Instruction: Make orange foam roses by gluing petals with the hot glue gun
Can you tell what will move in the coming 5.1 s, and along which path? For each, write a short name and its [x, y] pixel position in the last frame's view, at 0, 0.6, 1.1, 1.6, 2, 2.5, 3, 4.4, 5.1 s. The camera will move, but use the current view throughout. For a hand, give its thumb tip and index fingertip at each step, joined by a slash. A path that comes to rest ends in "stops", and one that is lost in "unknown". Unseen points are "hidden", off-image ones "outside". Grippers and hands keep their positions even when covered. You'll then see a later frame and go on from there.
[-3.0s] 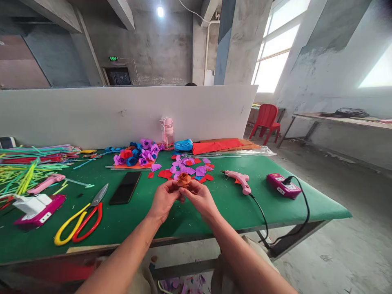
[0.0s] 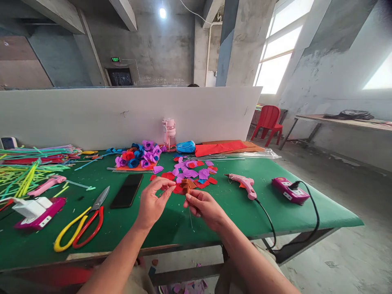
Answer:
orange foam rose on a wire stem: [188, 185] [184, 187] [187, 184] [187, 183] [178, 181] [186, 185] [187, 186] [176, 188] [168, 178]
left hand: [174, 186]/[176, 187] [177, 189]/[180, 190] [170, 186]/[172, 186] [174, 187]/[177, 191] [183, 189]/[184, 186] [187, 193]/[188, 191] [189, 194]/[188, 192] [181, 190]/[176, 187] [167, 185]/[170, 186]
right hand: [186, 194]/[182, 197] [181, 198]/[179, 201] [187, 192]/[183, 193] [188, 191]/[182, 195] [183, 194]/[182, 201] [192, 189]/[190, 187] [195, 190]/[192, 186] [193, 185]/[194, 191] [207, 180]/[206, 184]

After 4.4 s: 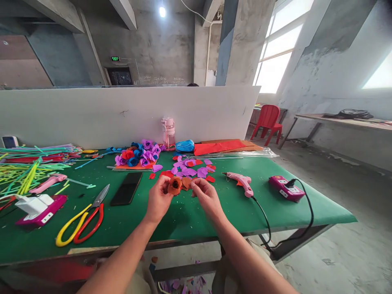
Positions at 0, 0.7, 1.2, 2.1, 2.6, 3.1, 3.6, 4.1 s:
orange foam rose on a wire stem: [175, 185] [166, 176] [171, 178] [158, 167] [194, 177] [190, 184] [190, 185] [194, 190]
orange foam petal: [186, 182] [186, 182] [184, 181] [195, 175] [208, 201] [191, 212] [190, 213] [189, 215]
pink hot glue gun: [241, 181] [241, 181] [241, 181] [241, 181] [241, 181] [243, 181] [244, 176] [216, 206]
left hand: [179, 188]/[174, 185] [166, 183]/[169, 183] [168, 185]/[171, 186] [163, 177]/[164, 180] [211, 199]/[206, 201] [193, 204]/[191, 205] [192, 204]/[191, 206] [189, 206]/[191, 210]
right hand: [191, 183]/[192, 188] [205, 178]/[204, 182] [190, 183]/[189, 185] [196, 172]/[196, 179] [210, 202]/[206, 210] [247, 186]/[254, 194] [251, 189]/[248, 186] [219, 216]/[223, 223]

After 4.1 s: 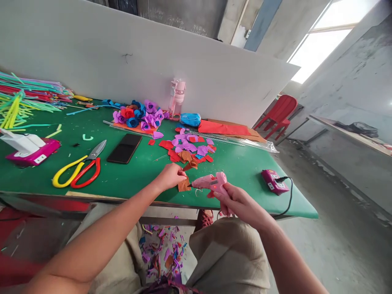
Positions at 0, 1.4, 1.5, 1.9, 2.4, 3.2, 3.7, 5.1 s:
pink hot glue gun: [214, 184] [201, 182] stops
right hand: [214, 193]/[215, 199] [203, 191]/[209, 199] [204, 191]/[208, 198] [206, 190]/[210, 196] [206, 189]/[207, 193] [206, 189]/[209, 196] [207, 189]/[212, 197] [204, 190]/[207, 196]

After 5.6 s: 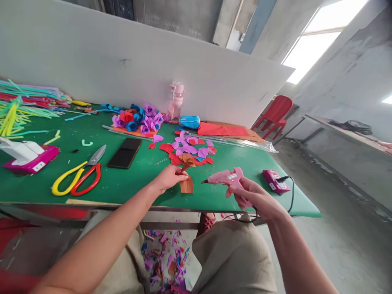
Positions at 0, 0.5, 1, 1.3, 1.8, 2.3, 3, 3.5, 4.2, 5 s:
orange foam rose on a wire stem: [188, 162] [166, 139] [171, 141] [164, 133] [168, 140] [173, 143] [181, 147] stops
orange foam petal: [187, 185] [178, 165] [185, 156] [194, 143] [193, 142] [190, 145] [190, 143] [190, 141] [189, 141] [186, 142]
pink hot glue gun: [229, 179] [228, 168] [233, 172] stops
left hand: [190, 178]/[187, 179] [179, 156]/[177, 158] [175, 155]/[172, 151] [165, 145]/[165, 147] [172, 152]/[171, 152] [175, 155]/[174, 156] [180, 158]/[178, 160] [176, 158]/[176, 159] stops
right hand: [230, 185]/[228, 191] [222, 162]/[226, 166] [189, 154]/[188, 160] [199, 143]/[194, 146] [198, 142]/[190, 145] [194, 145]/[187, 149] [193, 146]/[186, 150] [195, 143]/[185, 148] [192, 145]/[184, 150] [189, 147]/[180, 151]

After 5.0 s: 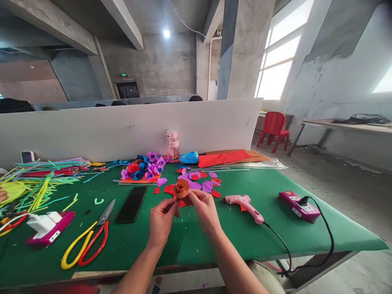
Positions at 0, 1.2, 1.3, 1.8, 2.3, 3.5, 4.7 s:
left hand: [179, 201]/[180, 202] [180, 203]/[181, 205] [180, 203]/[180, 205] [180, 202]/[180, 204] [182, 201]/[182, 204] [173, 198]/[172, 198] [180, 199]/[181, 195]
right hand: [187, 190]/[179, 195] [189, 189]/[185, 199] [189, 189]/[184, 199] [190, 189]/[183, 195] [178, 202]/[178, 196] stops

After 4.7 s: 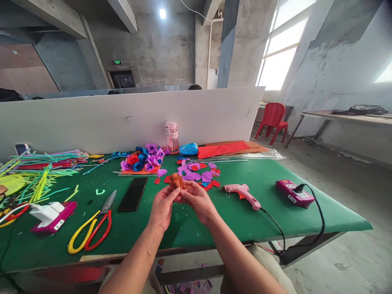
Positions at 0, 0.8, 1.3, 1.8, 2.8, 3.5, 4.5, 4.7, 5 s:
pink hot glue gun: [243, 193] [243, 190] [221, 184] [207, 185] [205, 185] [209, 185] [205, 187] stops
right hand: [180, 191]/[181, 185] [248, 197]/[251, 197] [222, 191]/[226, 198] [209, 197]/[208, 194] [208, 197]/[206, 187] [211, 196]/[210, 188] [208, 199]/[207, 189] stops

